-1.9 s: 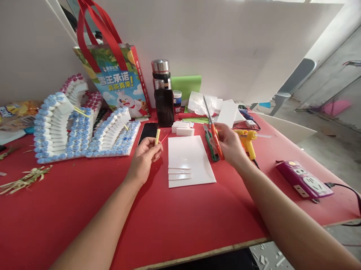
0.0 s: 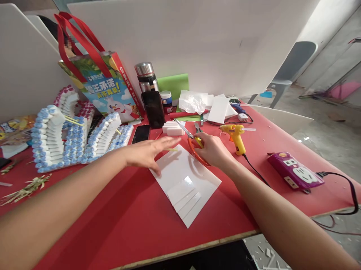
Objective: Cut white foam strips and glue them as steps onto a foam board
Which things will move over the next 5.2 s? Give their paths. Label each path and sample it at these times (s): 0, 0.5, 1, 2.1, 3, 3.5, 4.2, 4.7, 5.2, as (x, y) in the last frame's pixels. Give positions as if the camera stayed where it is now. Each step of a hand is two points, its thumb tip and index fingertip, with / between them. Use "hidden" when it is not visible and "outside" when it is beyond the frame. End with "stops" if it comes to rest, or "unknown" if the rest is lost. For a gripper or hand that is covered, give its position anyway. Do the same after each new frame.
white foam board with glued steps: (186, 182) (191, 180) (162, 184) (152, 140) (172, 173) (161, 169) (156, 189) (164, 161) (161, 149)
scissors with red and yellow handles: (194, 143) (194, 140) (193, 143) (203, 140) (207, 131) (206, 133) (201, 134) (193, 138) (191, 135)
pale yellow stick: (169, 149) (178, 167) (147, 180) (114, 172) (115, 214) (120, 174) (146, 161) (129, 114) (134, 150)
left hand: (163, 172)/(180, 140) (163, 195)/(190, 156) (158, 197)/(146, 163) (137, 168)/(141, 168) (129, 181)/(138, 170) (149, 177)/(145, 184) (142, 157)/(151, 164) (146, 115)/(155, 115) (149, 143)/(155, 143)
right hand: (197, 149)/(194, 139) (197, 148)/(195, 137) (198, 151)/(194, 139) (196, 145)/(199, 136) (201, 137)/(207, 136) (200, 137)/(208, 137) (195, 140)/(201, 140) (187, 151)/(188, 137) (187, 144)/(193, 140)

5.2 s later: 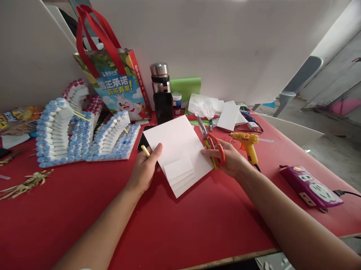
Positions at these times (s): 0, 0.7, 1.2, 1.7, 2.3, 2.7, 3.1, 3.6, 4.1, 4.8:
white foam board with glued steps: (178, 154) (163, 157) (172, 163) (179, 157) (193, 149) (188, 155) (190, 159) (193, 157) (177, 169) (174, 170)
scissors with red and yellow handles: (209, 142) (209, 165) (214, 180) stops
pale yellow stick: (146, 151) (123, 146) (132, 148) (139, 157) (132, 153) (128, 157) (132, 154) (135, 153) (142, 156) (140, 155)
left hand: (163, 145)/(166, 146) (144, 143)/(145, 149) (152, 146)/(152, 154) (151, 144)/(159, 157) (155, 145)/(156, 146) (157, 148)/(155, 138) (155, 148)/(156, 141) (156, 148)/(157, 141) (154, 144)/(161, 148) (157, 150)/(159, 151)
right hand: (203, 150)/(206, 145) (209, 165)/(215, 165) (204, 150)/(210, 159) (199, 148)/(200, 153) (181, 178)/(175, 192) (176, 173)/(171, 202) (176, 175)/(172, 209) (178, 173)/(173, 200) (193, 152)/(196, 163) (190, 163)/(195, 168)

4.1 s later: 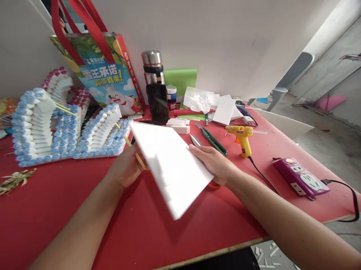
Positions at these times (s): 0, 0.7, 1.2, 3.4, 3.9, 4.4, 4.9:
pale yellow stick: (134, 152) (132, 151) (133, 152) (126, 144) (138, 148) stops
left hand: (147, 139)/(155, 143) (150, 145)/(153, 146) (151, 146)/(149, 154) (140, 138)/(146, 138) (152, 143)/(155, 143) stops
right hand: (188, 147)/(191, 158) (185, 158)/(190, 163) (190, 152)/(193, 161) (195, 156)/(191, 161) (190, 162)/(185, 154) (185, 173)/(179, 152) (191, 153)/(183, 147)

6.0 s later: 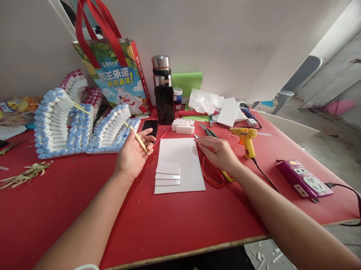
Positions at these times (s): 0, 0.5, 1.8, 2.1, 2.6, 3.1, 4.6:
pale yellow stick: (139, 140) (149, 138) (151, 141) (156, 142) (159, 144) (164, 147) (169, 151)
left hand: (134, 127)/(152, 131) (153, 138)/(152, 136) (153, 139)/(152, 137) (160, 142)/(157, 141) (163, 144)/(161, 143) (169, 149)/(166, 146) (173, 154)/(171, 156)
right hand: (202, 146)/(193, 143) (206, 140)/(201, 138) (203, 142)/(199, 141) (204, 142)/(199, 141) (201, 146)/(195, 146) (201, 146)/(196, 146) (198, 149)/(192, 148)

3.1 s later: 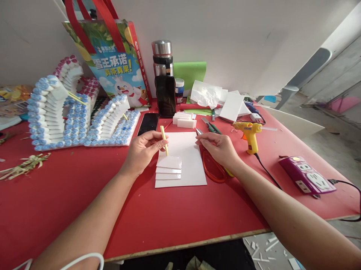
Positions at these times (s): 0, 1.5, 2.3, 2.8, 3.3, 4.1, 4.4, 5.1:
pale yellow stick: (164, 140) (170, 144) (170, 143) (170, 143) (170, 143) (162, 136) (160, 135) (172, 144)
left hand: (169, 142)/(166, 139) (174, 148)/(171, 150) (174, 148)/(171, 150) (174, 148)/(171, 151) (174, 148)/(171, 151) (168, 141)/(166, 142) (166, 138)/(164, 139) (176, 150)/(174, 150)
right hand: (203, 140)/(197, 140) (200, 143)/(193, 142) (197, 147)/(191, 145) (195, 155)/(188, 159) stops

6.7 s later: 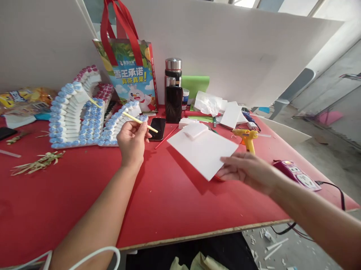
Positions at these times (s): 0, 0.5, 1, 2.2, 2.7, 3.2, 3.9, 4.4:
white foam board with glued steps: (202, 149) (187, 158) stops
pale yellow stick: (140, 122) (166, 133) (183, 143) (202, 140) (202, 139) (200, 139) (200, 137) (198, 137)
left hand: (149, 123)/(144, 127) (172, 137)/(169, 138) (187, 146)/(184, 147) (191, 156)/(189, 158) (192, 155)/(189, 155) (197, 145)/(197, 145) (197, 147)/(197, 150) (195, 149)/(194, 150)
right hand: (219, 159)/(221, 162) (196, 178)/(193, 180) (201, 149)/(206, 149) (201, 137)/(208, 141) (200, 138)/(209, 142) (199, 139)/(209, 143) (200, 138)/(208, 142) (198, 139)/(205, 144)

